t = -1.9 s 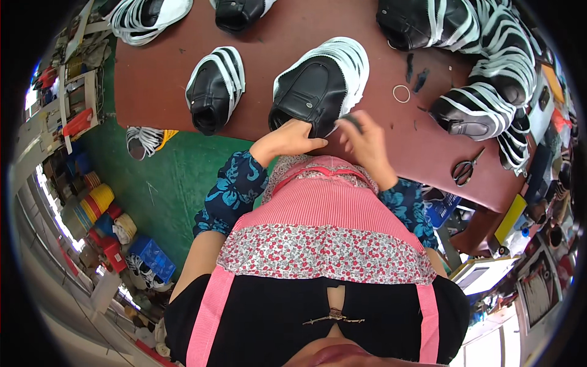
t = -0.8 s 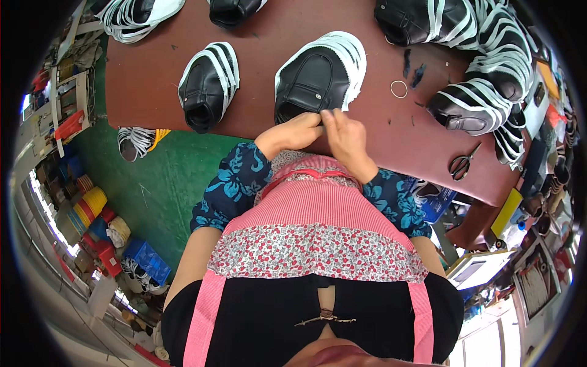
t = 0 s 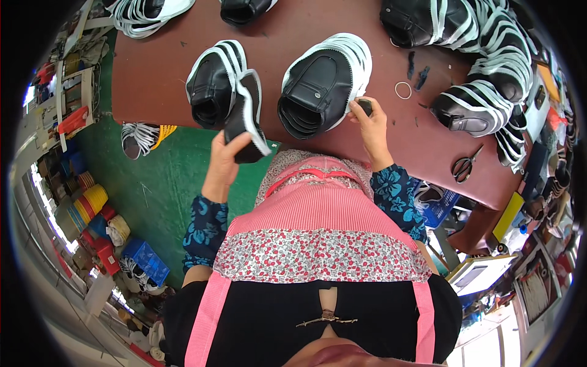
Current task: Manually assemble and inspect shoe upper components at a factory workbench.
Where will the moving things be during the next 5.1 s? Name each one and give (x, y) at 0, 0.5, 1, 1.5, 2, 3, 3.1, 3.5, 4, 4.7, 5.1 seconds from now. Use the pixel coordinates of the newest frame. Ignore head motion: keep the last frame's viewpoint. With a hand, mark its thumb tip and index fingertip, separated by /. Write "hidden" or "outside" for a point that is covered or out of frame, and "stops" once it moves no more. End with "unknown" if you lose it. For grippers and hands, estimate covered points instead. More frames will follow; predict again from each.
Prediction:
small dark gray rubbing block: (365, 107) (371, 104) (348, 111) (366, 100) (348, 99) (370, 109) (368, 106) (368, 101) (370, 101) (369, 96) (370, 103)
bunch of black white-edged shoe uppers: (246, 117) (267, 119) (274, 100) (273, 101) (291, 90) outside outside outside outside hidden hidden
black white-edged shoe upper: hidden hidden hidden hidden hidden (335, 74) (335, 74) (330, 75) (280, 87) (269, 86) (292, 13)
left hand: (248, 134)/(249, 122) (261, 134)/(266, 122) (285, 135)/(282, 124) (285, 145)/(279, 124) (300, 140)/(289, 114) (314, 25)/(311, 19) (306, 69)/(307, 66) (330, 106)/(331, 107) (262, 99)/(273, 93) (264, 118)/(266, 103) (302, 40)/(295, 32)
right hand: (353, 103)/(354, 99) (359, 98)/(358, 94) (337, 106)/(335, 103) (358, 95)/(357, 94) (334, 96)/(332, 96) (365, 103)/(363, 99) (362, 101)/(358, 97) (361, 96)/(359, 93) (362, 95)/(362, 91) (361, 90)/(362, 86) (360, 92)/(360, 91)

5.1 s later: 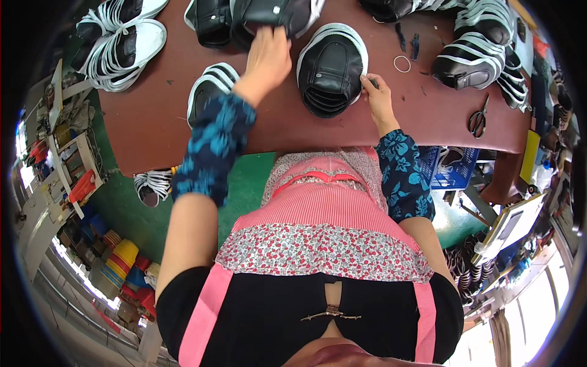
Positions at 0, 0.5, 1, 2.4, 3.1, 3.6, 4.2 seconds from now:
small dark gray rubbing block: (373, 83) (376, 84) (377, 79) (391, 79) (345, 64) (391, 72) (391, 71)
black white-edged shoe upper: (273, 18) outside stops
stack of black white-edged shoe uppers: (331, 71) (331, 71) (331, 71) (278, 87) (311, 70) (323, 70) (200, 105)
left hand: (288, 43)/(278, 37) (305, 43)/(300, 59) (297, 116)/(295, 106) (283, 124)/(280, 110) (338, 98)/(332, 96) (329, 113)/(325, 115) (222, 128)/(217, 139)
right hand: (360, 76)/(359, 75) (364, 76)/(362, 77) (366, 73)/(363, 70) (381, 73)/(376, 72) (345, 66)/(354, 64) (384, 70)/(389, 76) (383, 67)/(392, 68)

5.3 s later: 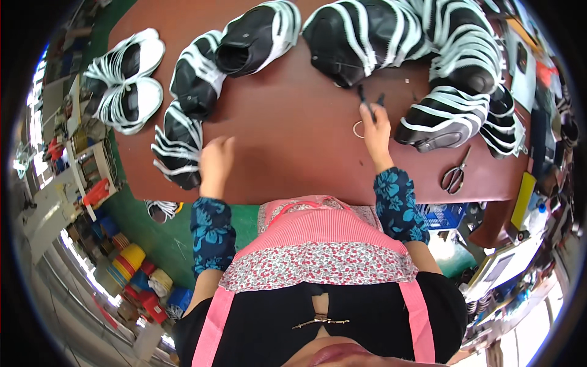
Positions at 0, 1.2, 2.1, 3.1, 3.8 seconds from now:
small dark gray rubbing block: (371, 112) hidden (316, 163) (291, 174) (347, 180)
large stack of black shoe uppers: (360, 39) (289, 153) (279, 164) (273, 157) (260, 146)
black white-edged shoe upper: hidden hidden (236, 196) (268, 195) (226, 181)
left hand: (236, 142)/(229, 143) (311, 205)/(304, 193) (245, 218)/(248, 210) (294, 222)/(291, 211) (245, 200)/(240, 199)
right hand: (363, 110)/(367, 110) (334, 141)/(324, 132) (306, 165)/(311, 164) (277, 176)/(289, 173) (332, 185)/(330, 173)

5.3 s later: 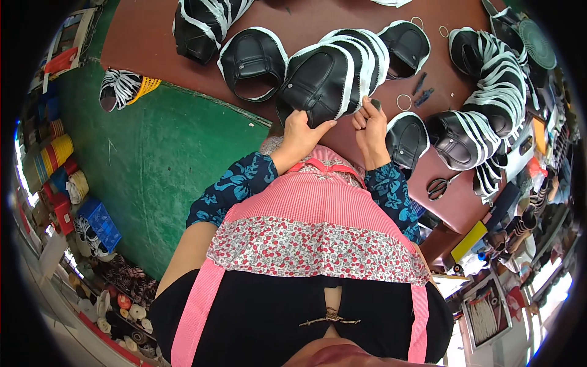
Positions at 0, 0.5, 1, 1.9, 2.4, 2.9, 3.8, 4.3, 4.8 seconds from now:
small dark gray rubbing block: (375, 105) hidden hidden hidden (387, 89) (385, 99) (398, 88) (389, 89) (383, 89)
large stack of black shoe uppers: (330, 76) (343, 69) (342, 66) (340, 69) (350, 67) (352, 65) (352, 66) (352, 66) (347, 67)
black white-edged shoe upper: (252, 63) (252, 63) (252, 63) (252, 63) (252, 63) (252, 63) (252, 63) (288, 33) (255, 37)
bunch of black white-edged shoe uppers: hidden hidden hidden hidden (305, 81) (306, 90) (247, 68) (271, 41) (246, 43)
left hand: (333, 124)/(318, 116) (345, 111)/(336, 107) (344, 111)/(335, 107) (340, 111)/(326, 109) (305, 104)/(303, 90) (340, 128)/(329, 113) (280, 92)/(267, 95) (283, 76)/(274, 70) (255, 76)/(245, 72)
right hand: (366, 97)/(365, 103) (348, 81)/(360, 90) (345, 73)/(355, 82) (357, 105)/(361, 113) (374, 85)/(375, 83) (375, 94)/(374, 89) (390, 79)/(387, 77) (378, 81)/(380, 82) (377, 83)/(378, 83)

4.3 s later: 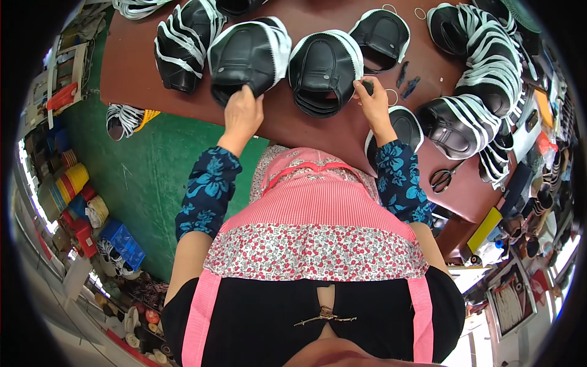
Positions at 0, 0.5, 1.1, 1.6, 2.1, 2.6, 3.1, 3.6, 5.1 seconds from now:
small dark gray rubbing block: (367, 87) (362, 88) (374, 87) (375, 87) (362, 96) (377, 89) hidden hidden (474, 138)
large stack of black shoe uppers: (325, 72) (320, 74) (326, 70) (326, 70) (306, 77) (296, 83) (386, 31) outside hidden
black white-edged shoe upper: (253, 55) (230, 61) stops
bunch of black white-edged shoe uppers: (246, 62) (225, 67) stops
black white-edged shoe upper: (403, 131) (403, 131) (403, 131) (403, 131) (403, 131) (403, 131) (398, 140) (404, 140) (427, 153)
black white-edged shoe upper: (380, 39) (380, 39) (380, 39) (380, 39) (380, 39) (380, 39) (397, 24) outside hidden
stack of black white-edged shoe uppers: (457, 126) (457, 126) (457, 126) (457, 126) (457, 126) (457, 126) (457, 126) (457, 126) (394, 79)
left hand: (259, 95)/(250, 91) (236, 99)/(226, 97) (293, 115)/(296, 109) (272, 117)/(274, 108) (315, 114)/(305, 99) (309, 116)/(307, 102) (382, 63)/(380, 55) outside (410, 134)/(409, 123)
right hand: (354, 81)/(358, 81) (354, 84)/(356, 84) (367, 80)/(363, 76) (369, 79)/(364, 76) (351, 90)/(353, 90) (373, 88)/(376, 98) (412, 129)/(409, 137) (414, 133)/(410, 142) (475, 133)/(466, 128)

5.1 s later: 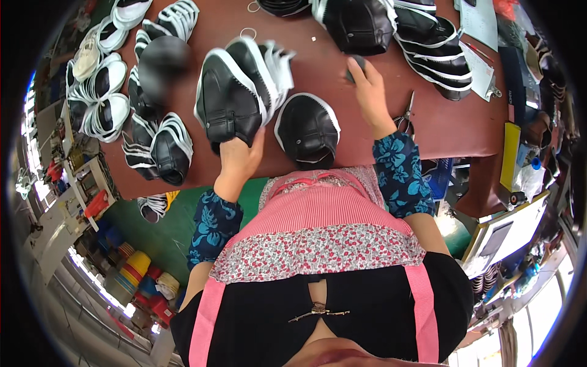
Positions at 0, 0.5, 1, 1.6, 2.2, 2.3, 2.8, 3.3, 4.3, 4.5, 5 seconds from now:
small dark gray rubbing block: (356, 67) (355, 94) stops
black white-edged shoe upper: (307, 129) (291, 140) (240, 160) (261, 162) (268, 158) (275, 154) (287, 138) (286, 129) (284, 125) (285, 126) (294, 124)
stack of black white-edged shoe uppers: (238, 94) (227, 122) (227, 127) stops
left hand: (263, 131)/(258, 122) (254, 164)/(241, 165) (251, 159)/(263, 154) (260, 165)/(275, 164) (260, 151)/(272, 150) (265, 149)/(276, 148) (286, 157)/(285, 147) (285, 153)/(278, 139) (286, 149)/(272, 130) (286, 150)/(272, 130) (285, 149)/(276, 134)
right hand: (351, 61)/(343, 65) (328, 126)/(332, 121) (275, 180)/(275, 173) (272, 163)/(282, 158) (298, 162)/(298, 162) (302, 159)/(302, 160) (297, 154)/(293, 148) (288, 154)/(292, 153) (288, 144)/(287, 138) (291, 146)/(287, 136) (300, 141)/(298, 130)

